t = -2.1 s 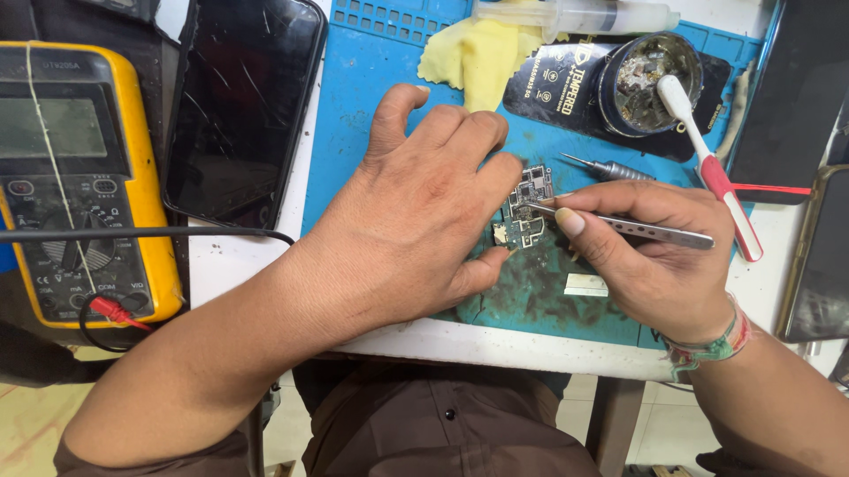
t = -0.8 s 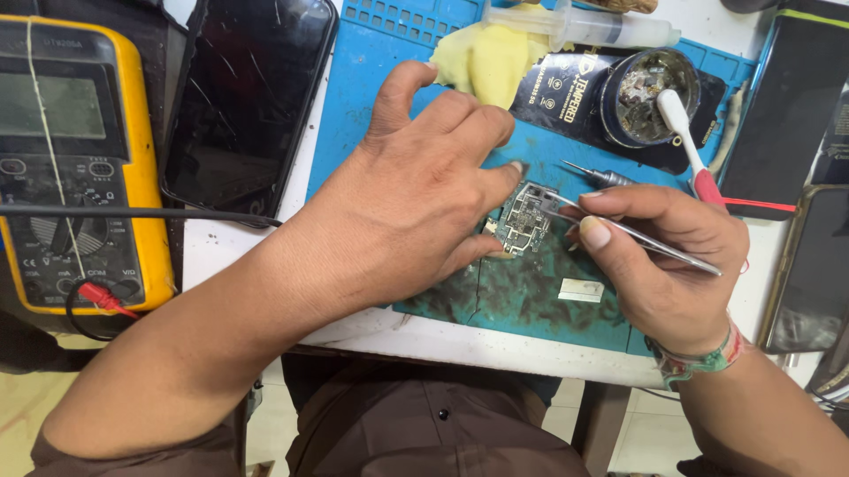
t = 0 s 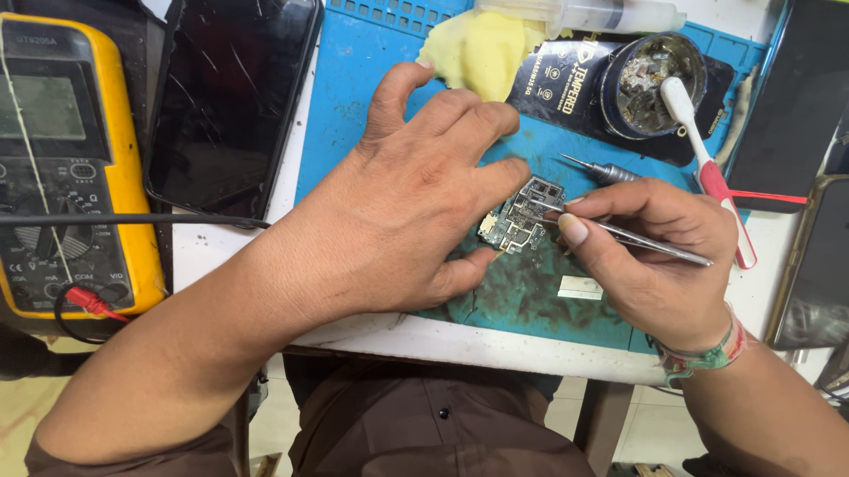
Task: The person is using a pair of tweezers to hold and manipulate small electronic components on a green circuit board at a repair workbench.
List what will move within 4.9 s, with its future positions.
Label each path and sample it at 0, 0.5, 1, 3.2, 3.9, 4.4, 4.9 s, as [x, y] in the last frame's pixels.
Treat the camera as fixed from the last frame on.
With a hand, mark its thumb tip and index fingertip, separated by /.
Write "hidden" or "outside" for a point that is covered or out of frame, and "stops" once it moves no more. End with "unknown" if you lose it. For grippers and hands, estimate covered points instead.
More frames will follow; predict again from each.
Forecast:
metal tweezers: [621, 233] [622, 232] [619, 232] [622, 232] [626, 230] [625, 230] [643, 222]
right hand: [575, 225]/[578, 211] [577, 225]/[579, 210] [577, 226]/[575, 214] [578, 224]/[578, 211] [582, 221]/[584, 210] [581, 220]/[583, 209] [605, 211]/[602, 200]

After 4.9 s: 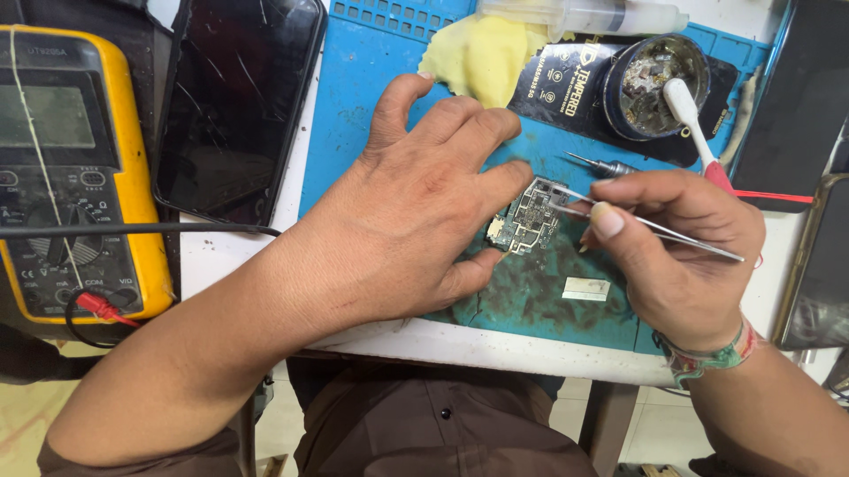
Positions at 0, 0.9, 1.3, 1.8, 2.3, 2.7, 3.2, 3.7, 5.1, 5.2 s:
metal tweezers: [646, 224] [655, 235] [616, 237] [610, 238] [611, 240] [611, 245] [611, 245] [614, 238] stops
small green circuit board: [527, 216] [514, 223] stops
left hand: [486, 263]/[515, 174] [489, 262]/[497, 173] [493, 259]/[484, 186] [489, 252]/[481, 183] [486, 251]/[480, 190] stops
right hand: [607, 212]/[605, 201] [598, 227]/[599, 203] [565, 237]/[564, 214] [558, 234]/[556, 211] [560, 237]/[555, 217] [562, 242]/[556, 221] [565, 244]/[558, 222] [564, 233]/[559, 212] stops

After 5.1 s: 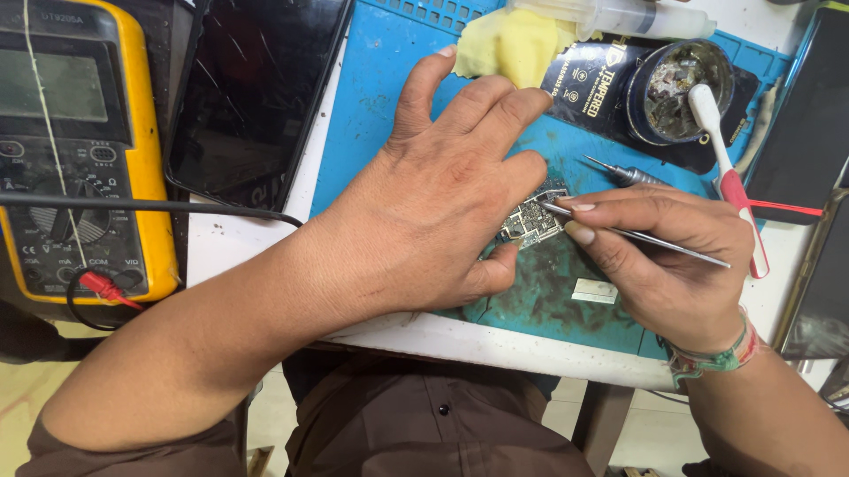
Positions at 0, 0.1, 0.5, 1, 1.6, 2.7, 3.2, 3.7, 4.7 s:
metal tweezers: [637, 236] [636, 237] [634, 246] [636, 245] [634, 243] [635, 240] [626, 250] [643, 232] [637, 236]
right hand: [582, 232]/[582, 209] [580, 232]/[580, 210] [588, 243]/[580, 222] [592, 246]/[583, 224] [587, 241]/[580, 221] [579, 228]/[585, 202] [575, 232]/[580, 209] [591, 221]/[592, 203] [580, 227]/[586, 204]

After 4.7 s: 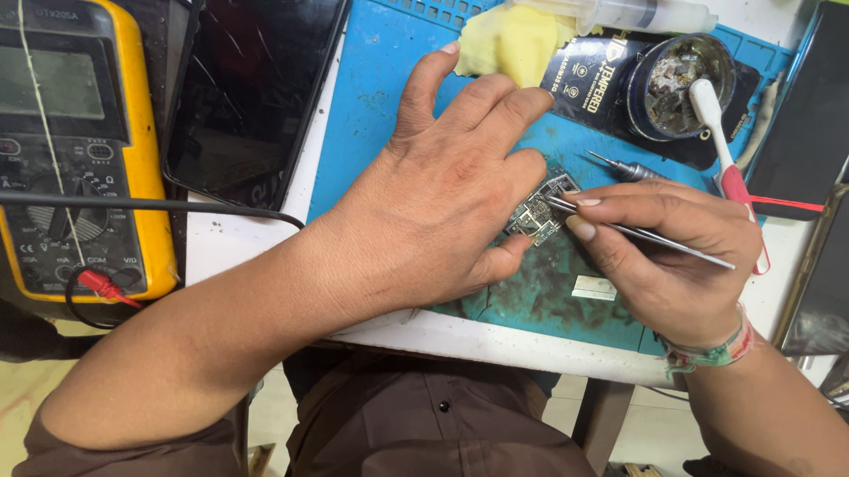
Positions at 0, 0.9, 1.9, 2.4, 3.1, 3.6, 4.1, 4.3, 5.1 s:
metal tweezers: [639, 233] [644, 226] [690, 221] [657, 234] [632, 234] [634, 231] stops
left hand: [516, 246]/[506, 182] [520, 245]/[507, 185] [523, 178]/[501, 183] [527, 243]/[553, 152] [520, 246]/[524, 174] [520, 246]/[520, 177] stops
right hand: [582, 224]/[587, 201] [591, 218]/[592, 199] [641, 210]/[647, 185] [613, 220]/[621, 202] [581, 233]/[587, 208] [584, 225]/[591, 205] [586, 223]/[591, 203] [590, 220]/[597, 208] [589, 223]/[597, 211]

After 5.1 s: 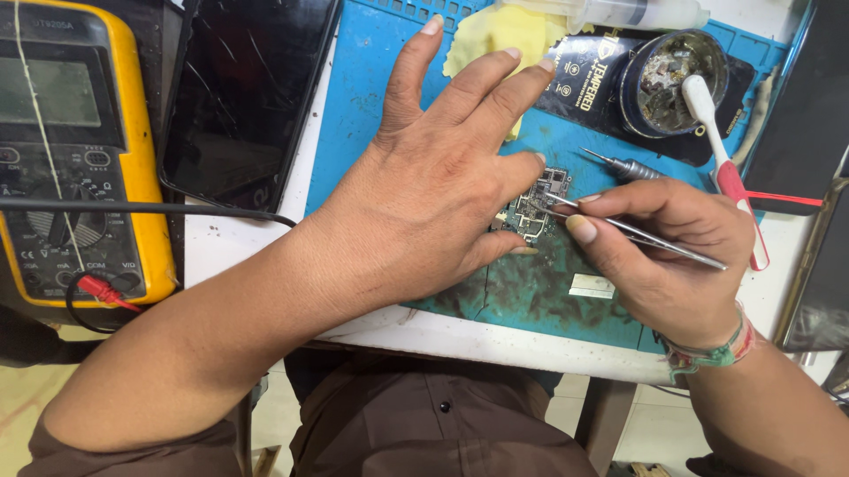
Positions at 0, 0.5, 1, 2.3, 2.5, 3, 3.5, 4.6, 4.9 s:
metal tweezers: [634, 233] [633, 235] [660, 227] [621, 248] [622, 247] [618, 247] [620, 243] [620, 244] [613, 254]
left hand: [517, 249]/[509, 183] [520, 250]/[509, 182] [516, 267]/[529, 154] [512, 242]/[500, 178] [487, 237]/[490, 183] [486, 238]/[494, 182] stops
right hand: [585, 225]/[592, 213] [584, 225]/[593, 209] [608, 215]/[621, 185] [566, 240]/[583, 221] [566, 242]/[579, 222] [566, 242]/[579, 225] [572, 239]/[580, 223] [567, 240]/[577, 221] [560, 242]/[572, 230]

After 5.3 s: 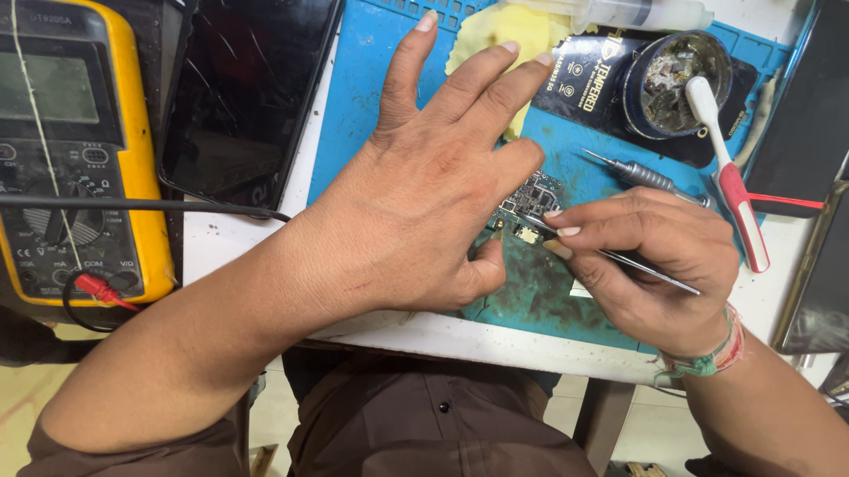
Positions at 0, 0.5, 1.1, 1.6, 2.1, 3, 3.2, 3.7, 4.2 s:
metal tweezers: [613, 254] [621, 239] [619, 242] [617, 244] [636, 235] [606, 261] [604, 273] [613, 276] [605, 268]
right hand: [564, 246]/[571, 234] [571, 234]/[580, 218] [568, 237]/[576, 221] [566, 241]/[574, 225] [586, 226]/[597, 212] [554, 246]/[566, 235] [549, 249]/[559, 243] [568, 246]/[572, 241] [556, 248]/[568, 238]

